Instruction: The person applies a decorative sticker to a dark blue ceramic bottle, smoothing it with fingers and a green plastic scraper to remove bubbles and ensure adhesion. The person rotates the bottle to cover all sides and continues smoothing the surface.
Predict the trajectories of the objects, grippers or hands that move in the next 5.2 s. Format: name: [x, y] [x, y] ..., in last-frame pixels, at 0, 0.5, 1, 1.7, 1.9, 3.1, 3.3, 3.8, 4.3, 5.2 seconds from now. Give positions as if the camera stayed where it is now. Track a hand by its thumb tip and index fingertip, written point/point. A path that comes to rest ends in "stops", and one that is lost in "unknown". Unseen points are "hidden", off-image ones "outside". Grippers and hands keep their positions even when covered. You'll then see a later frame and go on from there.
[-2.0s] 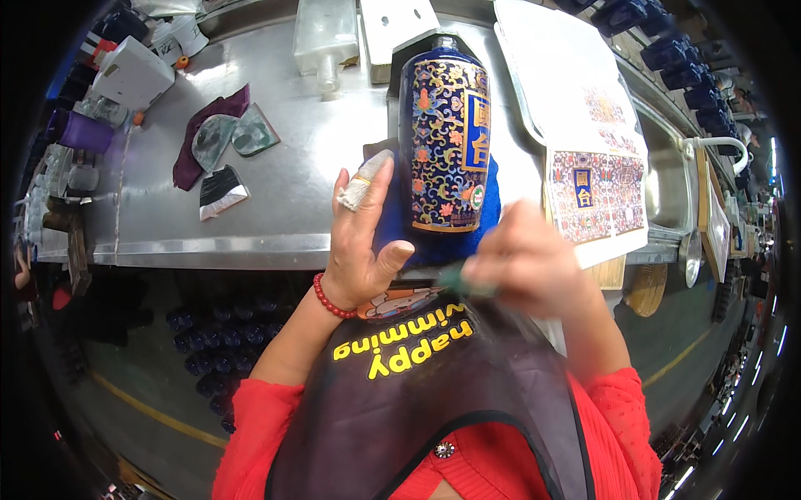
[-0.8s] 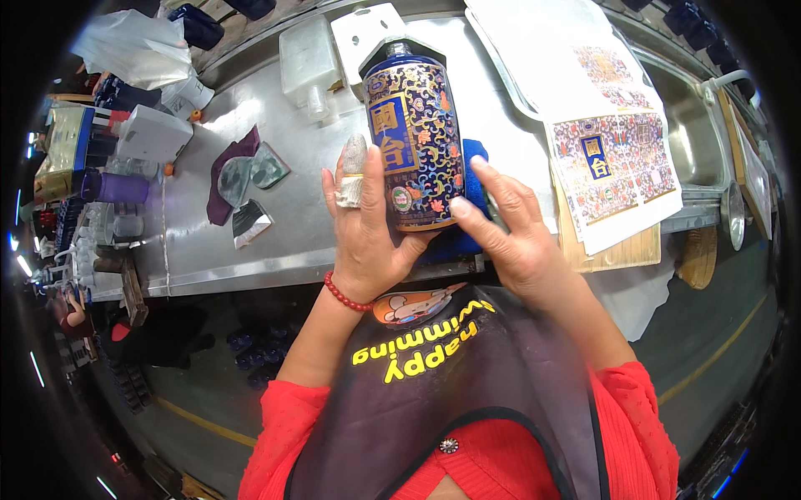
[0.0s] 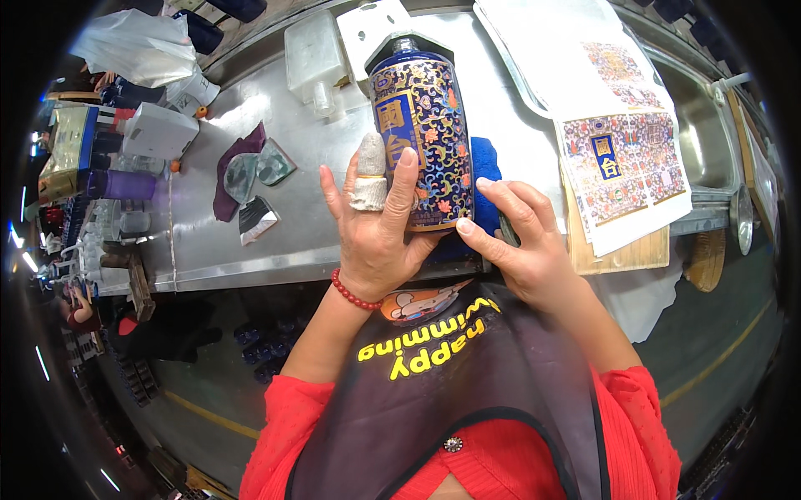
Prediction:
green plastic scraper: [507, 229] [510, 226] [511, 223] [497, 242] [498, 241] [491, 242] [495, 242] [496, 228] [510, 236] [503, 241]
left hand: [452, 222]/[411, 145] [435, 235]/[396, 174] [442, 225]/[417, 201] [424, 221]/[416, 203] [422, 224]/[426, 211] [434, 235]/[432, 214] [439, 247]/[443, 216] [420, 247]/[421, 206] [432, 240]/[423, 218] [431, 237]/[424, 216]
right hand: [492, 245]/[465, 221] [495, 239]/[469, 215] [501, 238]/[472, 212] [505, 233]/[486, 195] [500, 228]/[482, 198] [493, 227]/[475, 199] [499, 229]/[480, 200] [493, 245]/[453, 217] [514, 229]/[502, 192] [503, 235]/[488, 206]

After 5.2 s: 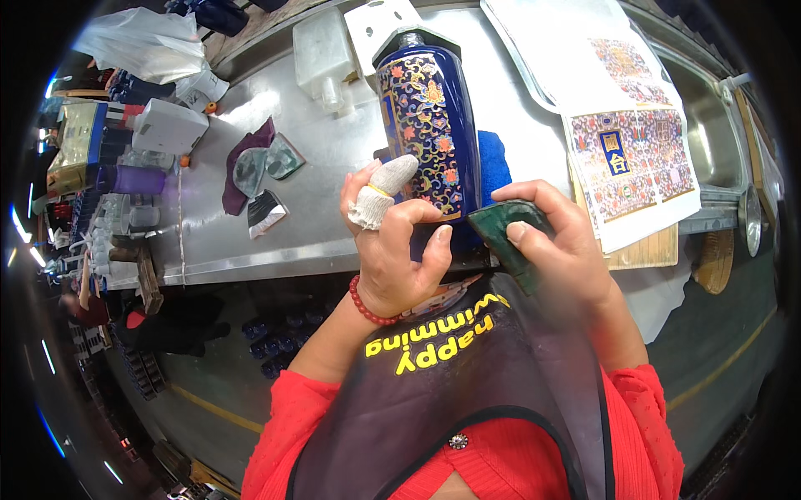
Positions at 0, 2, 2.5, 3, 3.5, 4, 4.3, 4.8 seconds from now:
green plastic scraper: [511, 235] [493, 232] [494, 231] [488, 223] [508, 218] [521, 217] [523, 216] [509, 210]
left hand: [439, 230]/[431, 209] [432, 203]/[408, 191] [433, 203]/[409, 191] [421, 203]/[410, 189] [434, 203]/[428, 192] [441, 237]/[433, 208] [460, 270]/[461, 233] [443, 250]/[444, 212]
right hand: [511, 228]/[495, 200] [496, 223]/[483, 191] [496, 222]/[482, 190] [492, 211]/[479, 180] [512, 207]/[501, 174] [525, 208]/[513, 176] [528, 207]/[515, 175] [504, 230]/[471, 194]

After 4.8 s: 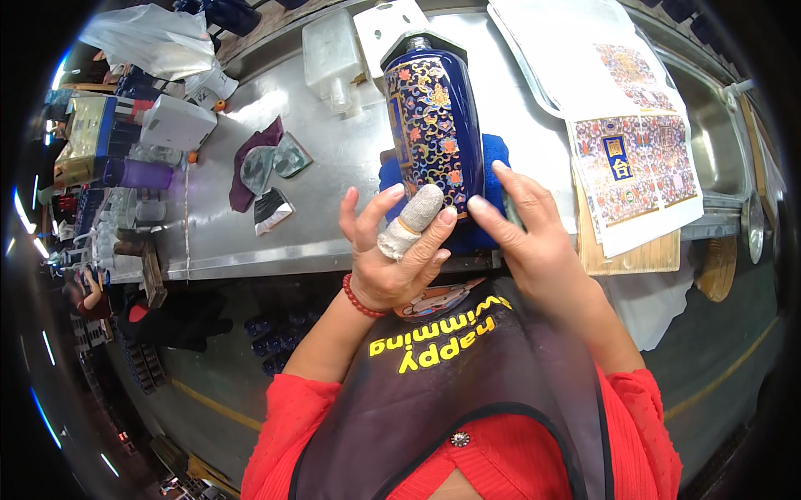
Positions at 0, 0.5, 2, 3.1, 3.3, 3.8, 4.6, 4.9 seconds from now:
dark blue ceramic bottle with floral sticker: [433, 135] [434, 133] [438, 133] [433, 136] [432, 135] [435, 136] [453, 107] [439, 130]
green plastic scraper: [512, 212] hidden hidden hidden hidden hidden hidden [583, 189]
left hand: [446, 250]/[448, 212] [461, 268]/[461, 208] [478, 226]/[437, 101] [472, 272]/[461, 187] [465, 265]/[449, 186] [478, 249]/[433, 127] [532, 231]/[528, 158] [460, 234]/[419, 149]
right hand: [506, 232]/[475, 195] [508, 229]/[484, 182] [507, 232]/[485, 187] [507, 231]/[484, 184] [507, 230]/[483, 184] [508, 230]/[483, 183] [521, 221]/[510, 175] [581, 186]/[590, 146]

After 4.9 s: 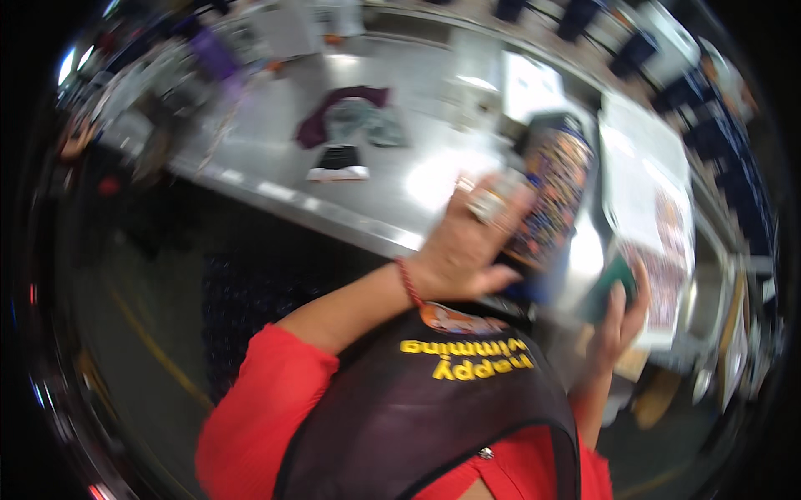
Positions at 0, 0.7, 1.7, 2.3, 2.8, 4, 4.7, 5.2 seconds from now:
green plastic scraper: [611, 287] [575, 284] [597, 215] [570, 207] [573, 221] [583, 244] [584, 243] [593, 242]
left hand: [515, 279]/[533, 199] [514, 264]/[521, 176] [562, 229]/[579, 172] [512, 289]/[508, 187] [523, 275]/[528, 194] [517, 278]/[517, 192] stops
right hand: [612, 284]/[629, 259] [586, 267]/[591, 255] [605, 199]/[603, 190] [567, 218]/[572, 190] [586, 201]/[584, 193] [564, 261]/[565, 232] [566, 258]/[564, 230] [571, 256]/[572, 221]

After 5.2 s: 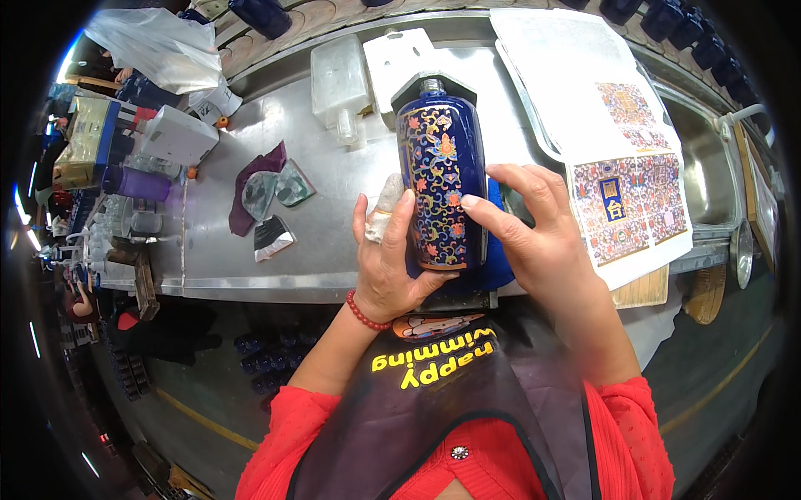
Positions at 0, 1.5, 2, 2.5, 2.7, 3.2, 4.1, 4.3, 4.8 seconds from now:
green plastic scraper: [516, 205] [511, 122] [509, 153] [516, 149] [510, 147] [515, 136] [513, 119] [505, 116] [516, 117]
left hand: [459, 274]/[408, 195] [450, 269]/[412, 191] [419, 139]/[424, 120] [425, 114]/[438, 105] [423, 113]/[438, 107] [435, 119]/[453, 106] [427, 115]/[445, 107] [424, 111]/[441, 99] [434, 120]/[441, 109]
right hand: [502, 229]/[472, 198] [506, 114]/[505, 93] [503, 132]/[494, 117] [506, 128]/[494, 121] [504, 125]/[491, 116] [507, 118]/[493, 105] [502, 104]/[488, 88] [494, 104]/[479, 88] [506, 101]/[491, 89]

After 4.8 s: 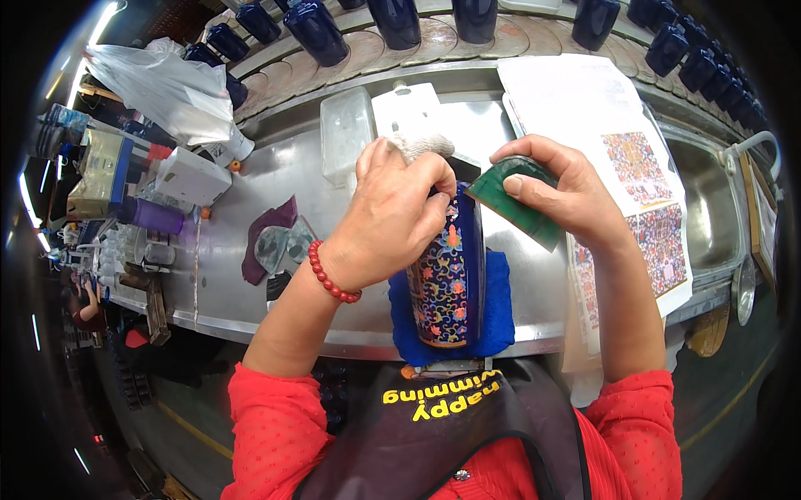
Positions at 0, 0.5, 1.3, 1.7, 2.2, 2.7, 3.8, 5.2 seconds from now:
green plastic scraper: [517, 199] [518, 215] [514, 223] [511, 225] [510, 225] [512, 226] [510, 226] [496, 180]
left hand: [437, 202]/[444, 192] [436, 203]/[438, 194] [432, 200]/[435, 194] [431, 202]/[435, 191] [416, 214]/[433, 204] [437, 237]/[456, 213] [433, 237]/[449, 209] [414, 242]/[422, 214]
right hand: [507, 186]/[494, 166] [508, 200]/[495, 185] [505, 208]/[494, 192] [504, 205]/[495, 191] [502, 207]/[490, 191] [503, 207]/[493, 193] [502, 206]/[492, 193] [488, 197]/[478, 169]

